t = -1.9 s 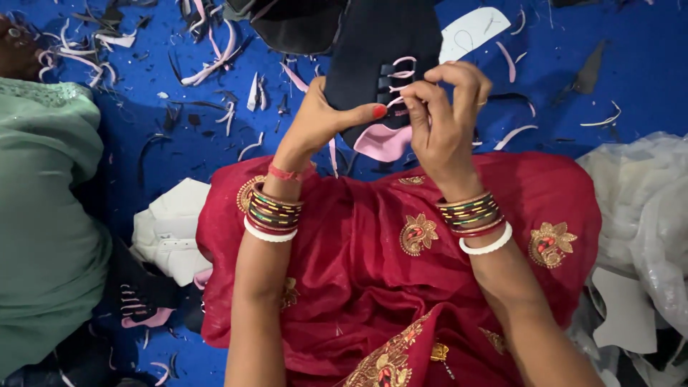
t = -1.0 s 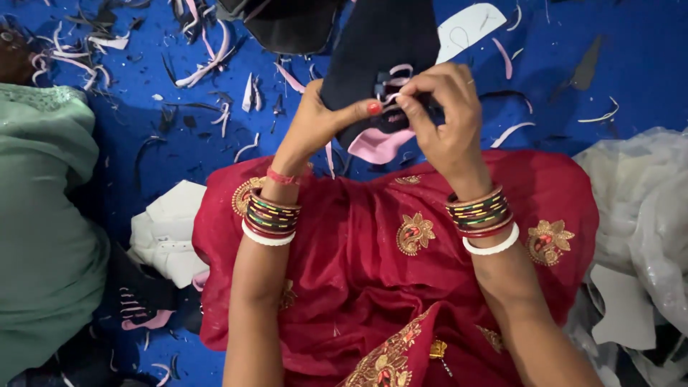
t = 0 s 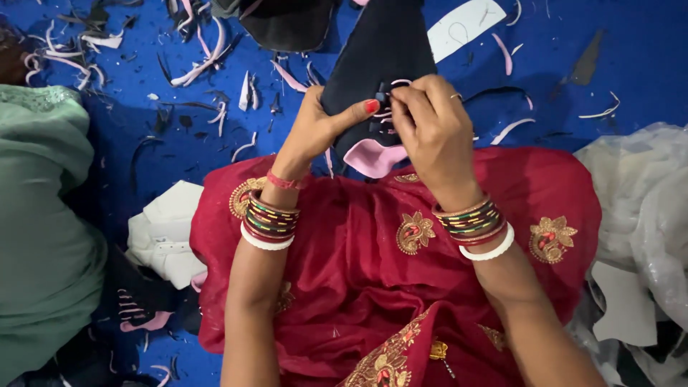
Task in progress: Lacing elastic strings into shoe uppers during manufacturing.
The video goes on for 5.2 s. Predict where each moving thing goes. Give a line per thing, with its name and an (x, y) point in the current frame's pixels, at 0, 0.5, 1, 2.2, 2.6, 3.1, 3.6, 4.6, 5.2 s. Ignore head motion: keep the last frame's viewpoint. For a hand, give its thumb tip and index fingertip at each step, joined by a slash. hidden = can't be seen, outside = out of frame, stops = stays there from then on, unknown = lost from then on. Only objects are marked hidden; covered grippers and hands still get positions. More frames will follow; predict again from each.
navy shoe upper with pink laces: (378, 81) (378, 74) (385, 89) (379, 76) (368, 69) (380, 72) (366, 68) (371, 78) (375, 77)
left hand: (372, 108)/(372, 104) (363, 108)/(366, 97) (378, 118)/(374, 114) (358, 88)/(365, 92) (342, 78)/(351, 83) (363, 84)/(367, 87) (355, 90)/(350, 77) (349, 77)/(352, 71) (353, 78)/(354, 72)
right hand: (396, 101)/(398, 92) (420, 87)/(426, 80) (403, 88)/(411, 85) (424, 87)/(429, 88) (414, 96)/(415, 91) (388, 117)/(385, 98) (415, 109)/(412, 92) (399, 102)/(405, 94) (396, 103)/(400, 93)

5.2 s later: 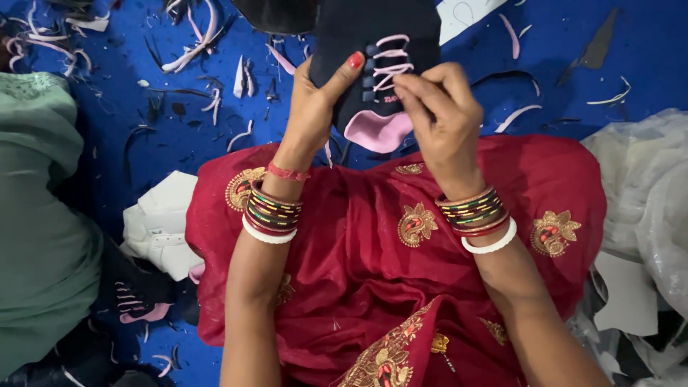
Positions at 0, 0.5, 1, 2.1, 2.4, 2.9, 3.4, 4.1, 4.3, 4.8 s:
navy shoe upper with pink laces: (377, 59) (365, 50) (378, 57) (393, 94) (304, 127) hidden hidden hidden hidden hidden
navy shoe upper with pink laces: hidden hidden hidden hidden outside outside outside (435, 76) (415, 57) (393, 52)
navy shoe upper with pink laces: hidden hidden hidden hidden outside outside outside (294, 19) stops
left hand: (353, 60)/(355, 54) (344, 59)/(345, 50) (364, 65)/(365, 56) (347, 62)/(365, 58) (245, 67)/(255, 57) (157, 27)/outside (243, 26)/(241, 5) (356, 100)/(377, 51) (375, 108)/(379, 71) (369, 112)/(370, 82)
right hand: (400, 87)/(404, 77) (426, 77)/(432, 65) (420, 82)/(429, 72) (437, 82)/(421, 74) (473, 57)/(455, 63) (357, 2)/outside outside outside outside (400, 110)/(398, 97)

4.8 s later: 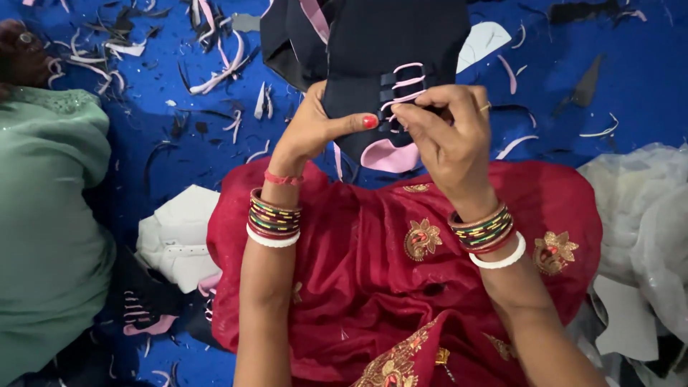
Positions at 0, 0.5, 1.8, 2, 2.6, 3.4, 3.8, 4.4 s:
navy shoe upper with pink laces: (396, 67) (396, 75) (396, 70) (397, 71) (403, 73) (384, 67) (369, 62) (374, 66)
left hand: (373, 123)/(374, 97) (373, 122)/(374, 101) (376, 124)/(375, 106) (380, 130)/(380, 109) (385, 132)/(384, 113) (366, 113)/(367, 95) (354, 107)/(353, 85) (364, 109)/(360, 89)
right hand: (402, 119)/(400, 107) (406, 114)/(398, 103) (446, 92)/(450, 85) (429, 99)/(440, 90) (444, 100)/(436, 111) (485, 77)/(491, 79) (430, 102)/(434, 95) (406, 106)/(410, 101)

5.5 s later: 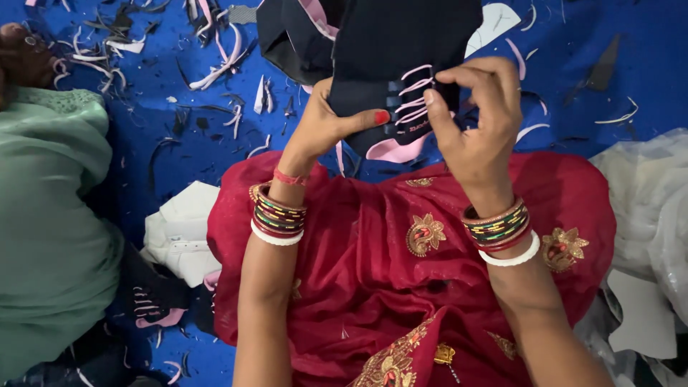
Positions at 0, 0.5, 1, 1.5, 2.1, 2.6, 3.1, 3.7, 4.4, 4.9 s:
navy shoe upper with pink laces: (402, 59) (415, 67) (403, 61) (398, 58) (405, 79) (332, 39) (312, 44) (304, 45) (300, 47) (310, 46)
black scissors: hidden hidden hidden hidden hidden (443, 93) (452, 100) (387, 109) (406, 100) (385, 108)
left hand: (383, 119)/(382, 96) (384, 110)/(388, 100) (334, 53)/(364, 61) (355, 64)/(362, 49) (359, 71)/(333, 59) (326, 48)/(293, 42) (320, 48)/(249, 39) (308, 57)/(236, 38) (305, 53)/(227, 34) (302, 50)/(240, 40)
right hand: (432, 91)/(446, 81) (440, 98)/(501, 30) (448, 87)/(455, 38) (446, 81)/(446, 48) (429, 87)/(437, 56) (437, 124)/(443, 96) (453, 132)/(470, 104) (377, 143)/(395, 111) (391, 142)/(411, 115) (374, 140)/(395, 111)

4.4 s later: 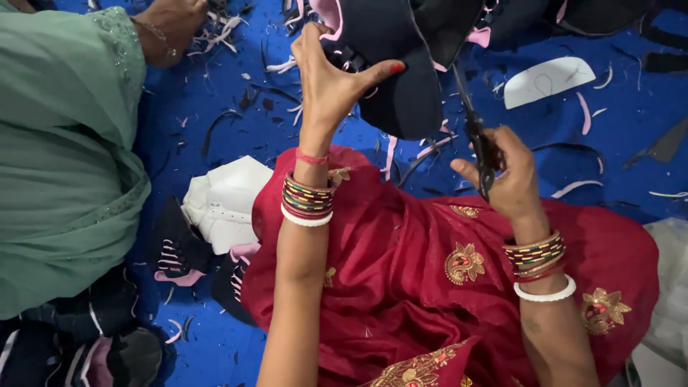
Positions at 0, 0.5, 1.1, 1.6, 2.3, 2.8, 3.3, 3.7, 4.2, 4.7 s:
navy shoe upper with pink laces: (392, 59) (401, 60) (307, 65) (214, 70) (385, 82) (582, 194) hidden hidden hidden hidden
navy shoe upper with pink laces: (430, 29) (430, 29) (430, 29) (430, 29) (430, 29) (430, 29) (430, 29) outside (577, 100) (580, 103)
black scissors: (474, 129) (456, 130) (510, 116) (505, 110) (509, 139) stops
left hand: (396, 66)/(333, 32) (395, 62)/(340, 41) (266, 31)/(273, 21) (258, 23)/(270, 8) (378, 46)/(392, 36) (327, 38)/(328, 29) (292, 48)/(276, 34) (417, 63)/(443, 85) (456, 92)/(475, 82) (458, 159)/(465, 126)
right hand: (449, 164)/(473, 144) (437, 157)/(463, 136) (483, 139)/(513, 128) (483, 142)/(513, 118) (391, 171)/(367, 122) (512, 132)/(531, 129) outside (463, 20)/(470, 5) (618, 114)/(573, 95) (579, 127)/(576, 92)

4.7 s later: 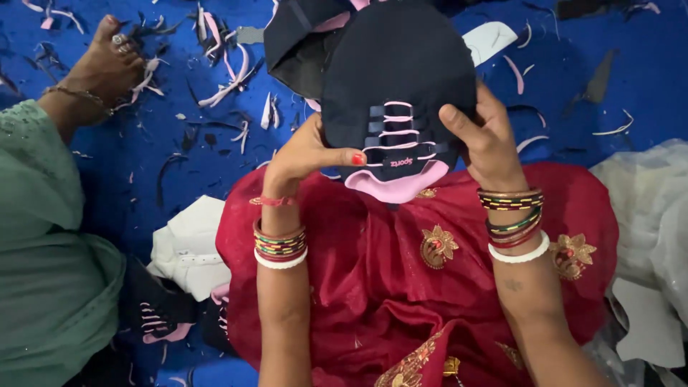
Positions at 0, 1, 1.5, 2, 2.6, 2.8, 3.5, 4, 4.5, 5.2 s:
navy shoe upper with pink laces: (400, 97) (376, 106) (372, 105) (355, 120) (360, 89) (361, 90) (376, 101) (379, 107) (377, 108) (388, 107)
left hand: (358, 155)/(362, 119) (363, 152)/(364, 138) (360, 157)/(363, 133) (357, 152)/(362, 126) (364, 148)/(354, 113) (362, 150)/(352, 115) (371, 154)/(362, 132) (371, 149)/(366, 137) (362, 141)/(359, 132) (369, 153)/(368, 146)
right hand: (445, 103)/(442, 66) (381, 153)/(372, 143) (383, 155)/(372, 144) (400, 134)/(403, 129) (401, 130)/(406, 121) (433, 110)/(433, 101) (392, 139)/(399, 135) (397, 131)/(401, 123) (419, 115)/(423, 110) (407, 128)/(416, 119)

